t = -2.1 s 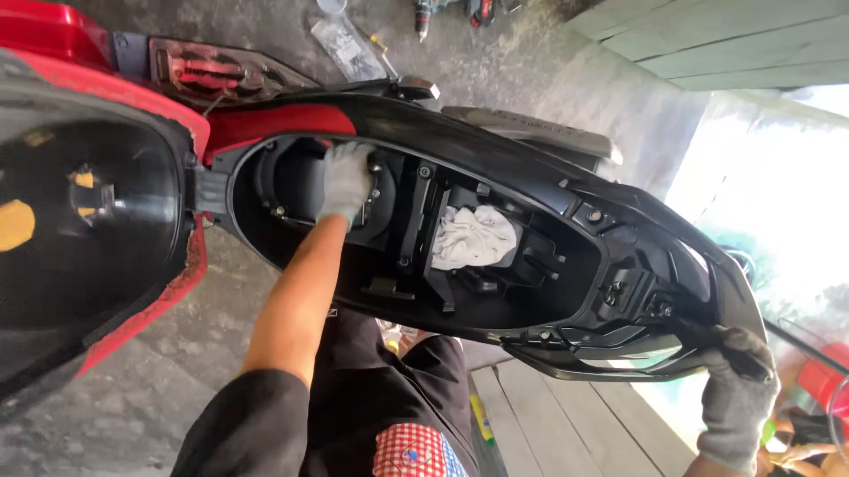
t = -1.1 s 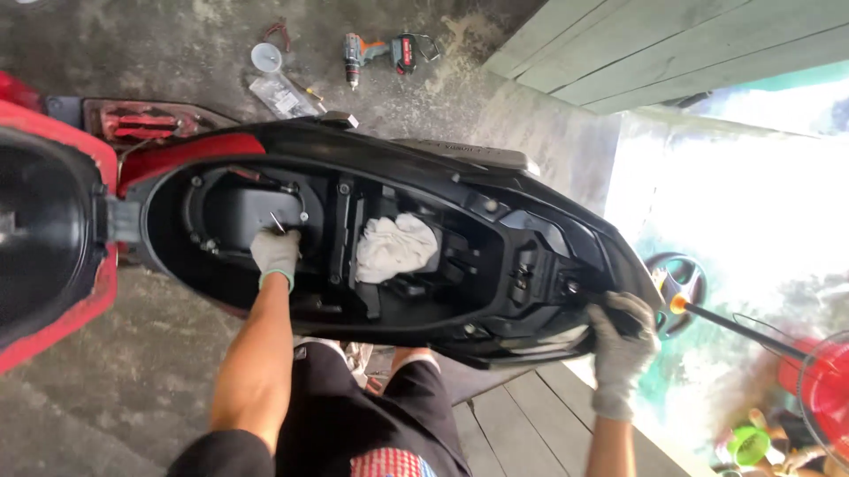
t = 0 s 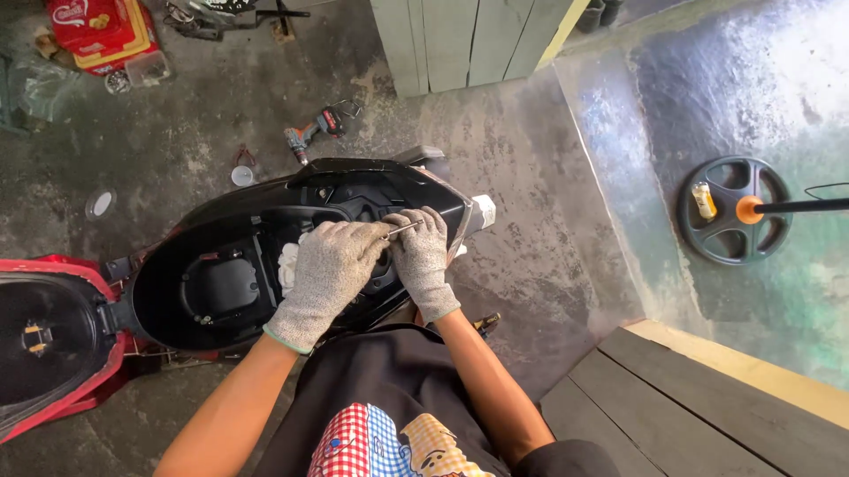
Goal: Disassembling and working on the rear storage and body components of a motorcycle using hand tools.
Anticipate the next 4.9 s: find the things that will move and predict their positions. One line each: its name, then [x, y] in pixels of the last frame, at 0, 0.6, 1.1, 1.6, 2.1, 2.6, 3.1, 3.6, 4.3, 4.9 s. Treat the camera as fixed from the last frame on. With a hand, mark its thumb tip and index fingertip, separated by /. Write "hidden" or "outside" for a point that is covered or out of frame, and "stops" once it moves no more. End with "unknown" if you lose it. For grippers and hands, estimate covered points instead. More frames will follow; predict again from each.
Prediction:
metal T-handle socket wrench: [401, 229] [394, 233] [388, 236] [385, 229] [359, 228] [367, 230] [377, 232] [387, 235] stops
left hand: [386, 245]/[384, 229] [393, 240]/[417, 216] [384, 225]/[390, 220] [383, 215]/[377, 220] [375, 209]/[398, 195] [382, 215]/[369, 217] [374, 218]/[417, 205] [381, 204]/[374, 210] [369, 226]/[371, 210] [395, 212]/[390, 218]
right hand: [394, 234]/[389, 217] [395, 236]/[394, 216] [388, 225]/[386, 213] [383, 223]/[375, 222] [386, 201]/[391, 199] [380, 215]/[392, 197] [367, 229]/[374, 202] [379, 227]/[384, 219] [421, 224]/[426, 208] [389, 212]/[402, 182]

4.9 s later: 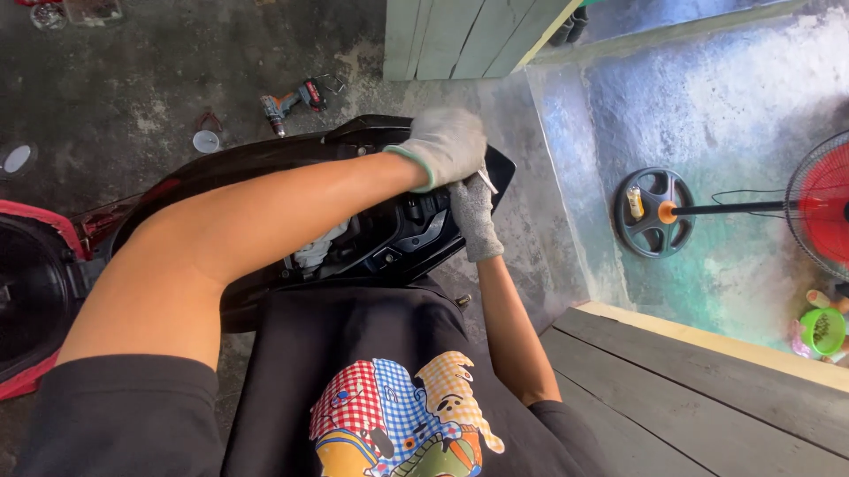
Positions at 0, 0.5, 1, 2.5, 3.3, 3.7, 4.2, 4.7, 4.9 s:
metal T-handle socket wrench: [486, 180] [474, 179] [463, 177] hidden [443, 158] [380, 236] [376, 258] stops
left hand: [473, 165]/[465, 171] [471, 177]/[476, 155] [462, 143]/[497, 136] [470, 164]/[443, 154] [447, 179]/[412, 185] [376, 242]/[360, 241] [367, 269]/[358, 258] [373, 281]/[368, 254] [376, 281]/[382, 248]
right hand: [451, 170]/[467, 143] [447, 166]/[448, 147] [436, 172]/[437, 161] [441, 179]/[445, 158] [421, 194]/[422, 175] [452, 224]/[455, 205] [474, 241]/[472, 238] [455, 246]/[449, 247] [454, 245]/[450, 253]

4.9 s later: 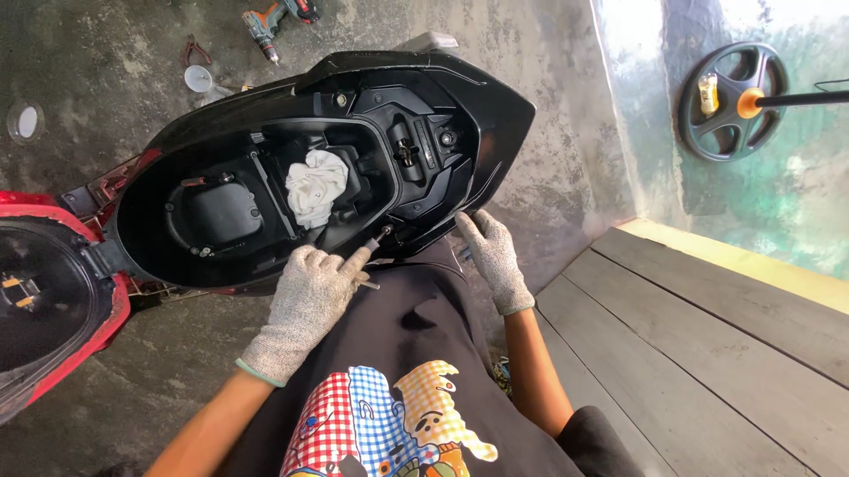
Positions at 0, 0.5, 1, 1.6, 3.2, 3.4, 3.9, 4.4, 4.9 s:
metal T-handle socket wrench: [369, 248] [344, 258] [351, 261] [358, 265] [352, 263] [346, 249] [350, 250] stops
left hand: [365, 277]/[369, 240] [327, 242]/[356, 260] [339, 291]/[348, 265] [355, 288]/[342, 269] [336, 266]/[331, 301] [347, 288]/[336, 280] [336, 273]/[343, 295] [347, 277]/[323, 245] [326, 255]/[350, 272]
right hand: [460, 216]/[457, 221] [363, 275]/[353, 234] [364, 263]/[355, 244] [366, 269]/[346, 243] [357, 267]/[340, 242] [353, 258]/[343, 235] [358, 259]/[346, 237] [359, 263]/[347, 234] [372, 264]/[352, 259]

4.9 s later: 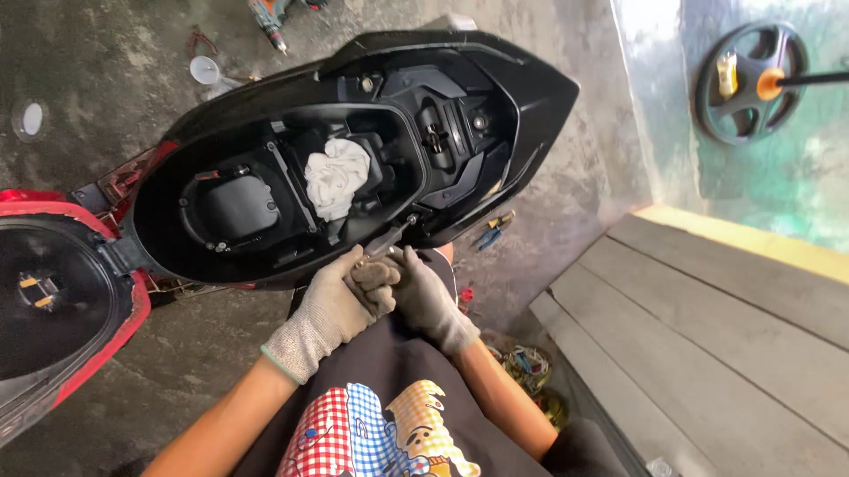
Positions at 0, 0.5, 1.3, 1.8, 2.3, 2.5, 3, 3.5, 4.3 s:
metal T-handle socket wrench: [379, 246] [373, 259] [338, 257] [319, 221] [294, 111] [306, 99] [328, 75] [304, 72] [299, 79]
left hand: [353, 245]/[380, 262] [369, 286]/[371, 282] [332, 278]/[342, 248] [289, 283]/[277, 238] [278, 126]/[271, 111] [297, 107]/[288, 94] [311, 80]/[305, 81] [261, 45]/[307, 80] [263, 62]/[260, 87]
right hand: [402, 253]/[380, 248] [396, 228]/[382, 233] [376, 227]/[361, 235] [330, 212]/[307, 223] [367, 251]/[354, 251] [406, 247]/[392, 246] [416, 195]/[401, 195] [342, 74]/[299, 72] [330, 75]/[305, 69]

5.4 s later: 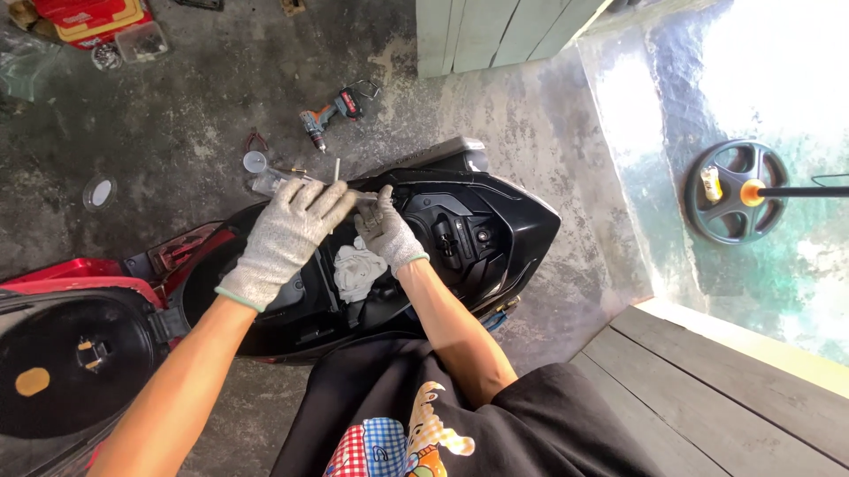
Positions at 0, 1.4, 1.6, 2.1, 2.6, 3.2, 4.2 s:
metal T-handle socket wrench: [356, 195] [367, 199] [358, 196] [373, 201] [341, 215] [303, 299] [299, 301]
black U-shaped rear grab rail: [533, 224] [533, 224] [533, 224] [533, 224] [533, 224] [545, 228] [623, 253]
left hand: [327, 218]/[350, 190] [332, 208]/[358, 173] [349, 208]/[346, 184] [330, 210]/[358, 168] [331, 209]/[351, 237] [296, 306]/[319, 328] [299, 315]/[318, 326]
right hand: [388, 189]/[372, 198] [387, 188]/[374, 200] [391, 190]/[376, 193] [386, 186]/[379, 200] [480, 229]/[519, 195] [488, 213]/[518, 189] [585, 222]/[618, 216]

